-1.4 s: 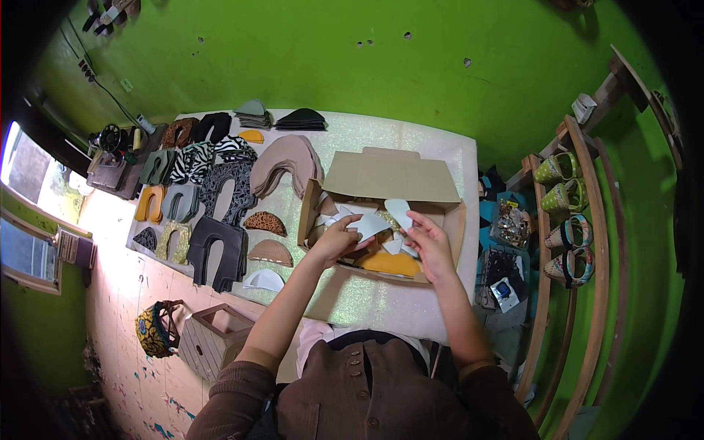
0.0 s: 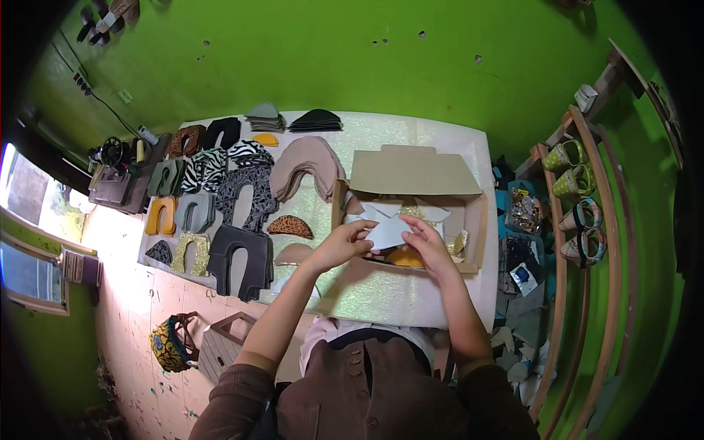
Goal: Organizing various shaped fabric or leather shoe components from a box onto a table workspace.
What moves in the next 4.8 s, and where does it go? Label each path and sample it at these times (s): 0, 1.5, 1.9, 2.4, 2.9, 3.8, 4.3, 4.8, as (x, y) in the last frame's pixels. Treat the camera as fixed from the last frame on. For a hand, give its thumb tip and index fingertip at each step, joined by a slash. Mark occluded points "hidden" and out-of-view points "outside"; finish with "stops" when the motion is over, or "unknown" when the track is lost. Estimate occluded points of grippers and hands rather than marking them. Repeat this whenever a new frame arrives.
white half-moon pieces: (387, 232) (303, 282) (302, 282) (300, 285) (299, 285) (289, 286) stops
left hand: (372, 243)/(378, 225) (302, 296)/(298, 271) (300, 295)/(299, 274) (300, 299)/(302, 276) (297, 304)/(300, 280) (352, 263)/(346, 256) (389, 229)/(388, 223) (400, 226)/(395, 222)
right hand: (405, 231)/(408, 214) (315, 294)/(317, 273) (310, 299)/(312, 272) (306, 301)/(308, 276) (305, 309)/(306, 282) (373, 267)/(373, 261) (431, 219)/(429, 213) (423, 219)/(425, 208)

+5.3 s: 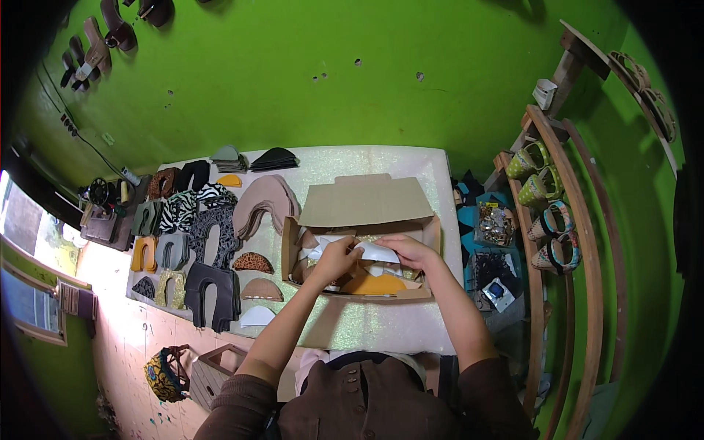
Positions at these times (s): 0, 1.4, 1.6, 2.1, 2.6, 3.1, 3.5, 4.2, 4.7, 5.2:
white half-moon pieces: (376, 253) (317, 227) (314, 227) (351, 245) (345, 256) (294, 272) (259, 296) (263, 315) stops
left hand: (362, 249)/(358, 243) (305, 234)/(307, 234) (306, 234)/(308, 232) (338, 249)/(348, 247) (335, 262)/(339, 260) (287, 270)/(292, 267) (259, 296)/(263, 294) (261, 316)/(257, 315) (270, 328)/(264, 301) (267, 323)/(266, 304)
right hand: (379, 244)/(372, 246) (348, 258)/(347, 252) (364, 249)/(360, 246) (371, 252)/(361, 245) (357, 270)/(348, 261) (304, 277)/(311, 263) (280, 297)/(282, 286) (281, 318)/(283, 306) (274, 327)/(271, 302) (275, 326)/(272, 302)

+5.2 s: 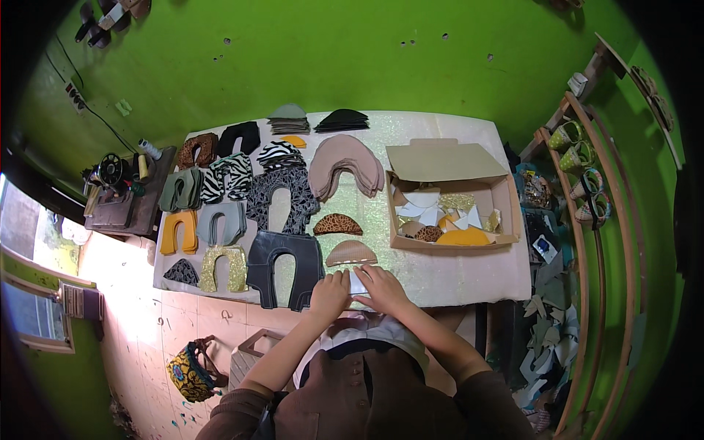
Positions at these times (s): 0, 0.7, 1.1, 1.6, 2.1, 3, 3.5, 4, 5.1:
gold glitter U-shaped pieces: (458, 202) (458, 202) (442, 204) (460, 195) (477, 165) (475, 178) (469, 189) (457, 185) (432, 192)
left hand: (347, 294)/(347, 271) (429, 221)/(431, 209) (439, 209)/(433, 205) (444, 203)/(440, 193) (463, 187)/(455, 185) (454, 190)/(447, 187) (452, 195)/(444, 190) (447, 193)/(454, 175) (439, 188)/(436, 187)
right hand: (360, 294)/(359, 268) (462, 205)/(463, 203) (457, 205)/(453, 197) (475, 191)/(473, 192) (497, 163)/(494, 160) (481, 182)/(489, 182) (480, 194)/(470, 183) (468, 189)/(467, 180) (474, 215)/(467, 208)

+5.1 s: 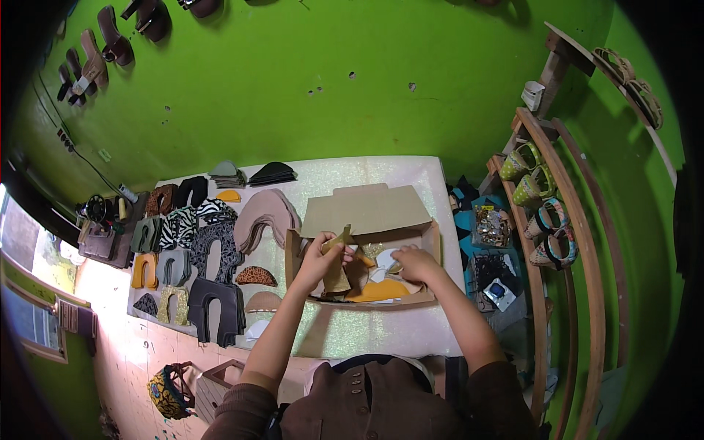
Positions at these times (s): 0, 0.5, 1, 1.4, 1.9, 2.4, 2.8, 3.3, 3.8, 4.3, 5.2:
gold glitter U-shaped pieces: (338, 247) (335, 246) (339, 244) (349, 249) (353, 256) (360, 247) (362, 258) (363, 255) (330, 248) (244, 256) (182, 293)
left hand: (342, 244)/(342, 242) (336, 243)/(335, 233) (341, 240)/(339, 228) (342, 238)/(348, 227) (359, 256)/(359, 237) (352, 247)/(358, 245) (361, 258)/(361, 247) (350, 259)/(350, 251) (310, 261)/(318, 253) (229, 266)/(233, 270) (173, 304)/(174, 301)
right hand: (403, 265)/(396, 257) (394, 241)/(389, 238) (381, 235)/(385, 232) (378, 239)/(382, 235) (377, 242)/(372, 225) (392, 239)/(395, 237) (374, 268)/(376, 227) (372, 273)/(370, 258) (352, 241)/(349, 241) (255, 273)/(257, 262) (192, 307)/(189, 304)

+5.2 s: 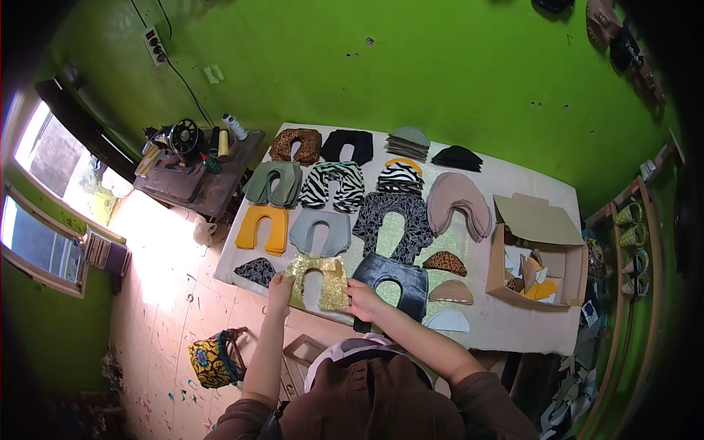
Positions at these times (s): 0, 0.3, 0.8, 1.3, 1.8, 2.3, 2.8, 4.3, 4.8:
yellow half-moon pieces: (540, 290) (540, 290) (540, 290) (540, 290) (540, 290) (540, 290) (540, 290) (541, 259) (532, 254)
left hand: (293, 276)/(292, 273) (294, 275)/(292, 270) (310, 284)/(304, 265) (334, 286)/(331, 267) (434, 283)/(440, 256) (532, 274)/(534, 262) (529, 274)/(527, 269) (526, 258)/(524, 252) (512, 250)/(513, 249)
right hand: (339, 287)/(331, 281) (335, 290)/(328, 279) (325, 306)/(328, 283) (341, 303)/(337, 280) (435, 289)/(439, 262) (545, 264)/(541, 257) (535, 284)/(531, 277) (538, 258)/(536, 253) (536, 254)/(535, 249)

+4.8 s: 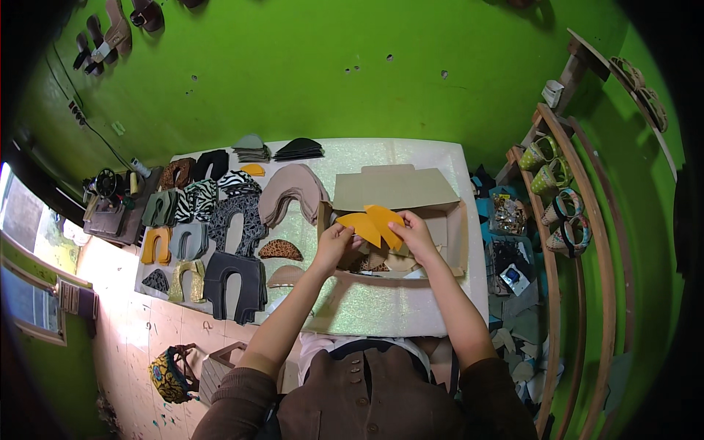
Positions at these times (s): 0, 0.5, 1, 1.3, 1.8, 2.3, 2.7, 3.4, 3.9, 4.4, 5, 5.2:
yellow half-moon pieces: (372, 225) (369, 231) (374, 230) (372, 232) (360, 228) (344, 229) (324, 227) (263, 196) (246, 161) (248, 165) stops
left hand: (351, 226)/(358, 225) (355, 231)/(363, 231) (355, 232)/(363, 232) (361, 237)/(368, 234) (360, 241)/(363, 234) (337, 240)/(335, 223) (320, 235)/(318, 224) (257, 205)/(258, 201) (239, 171)/(243, 165) (242, 175)/(245, 171) stops
right hand: (388, 225)/(389, 220) (379, 230)/(379, 229) (381, 226)/(384, 217) (376, 228)/(376, 218) (364, 233)/(366, 213) (347, 243)/(350, 216) (330, 241)/(334, 215) (286, 205)/(290, 197) (271, 170)/(272, 165) (271, 172)/(270, 170) (270, 177)/(269, 176) (271, 179)/(270, 178)

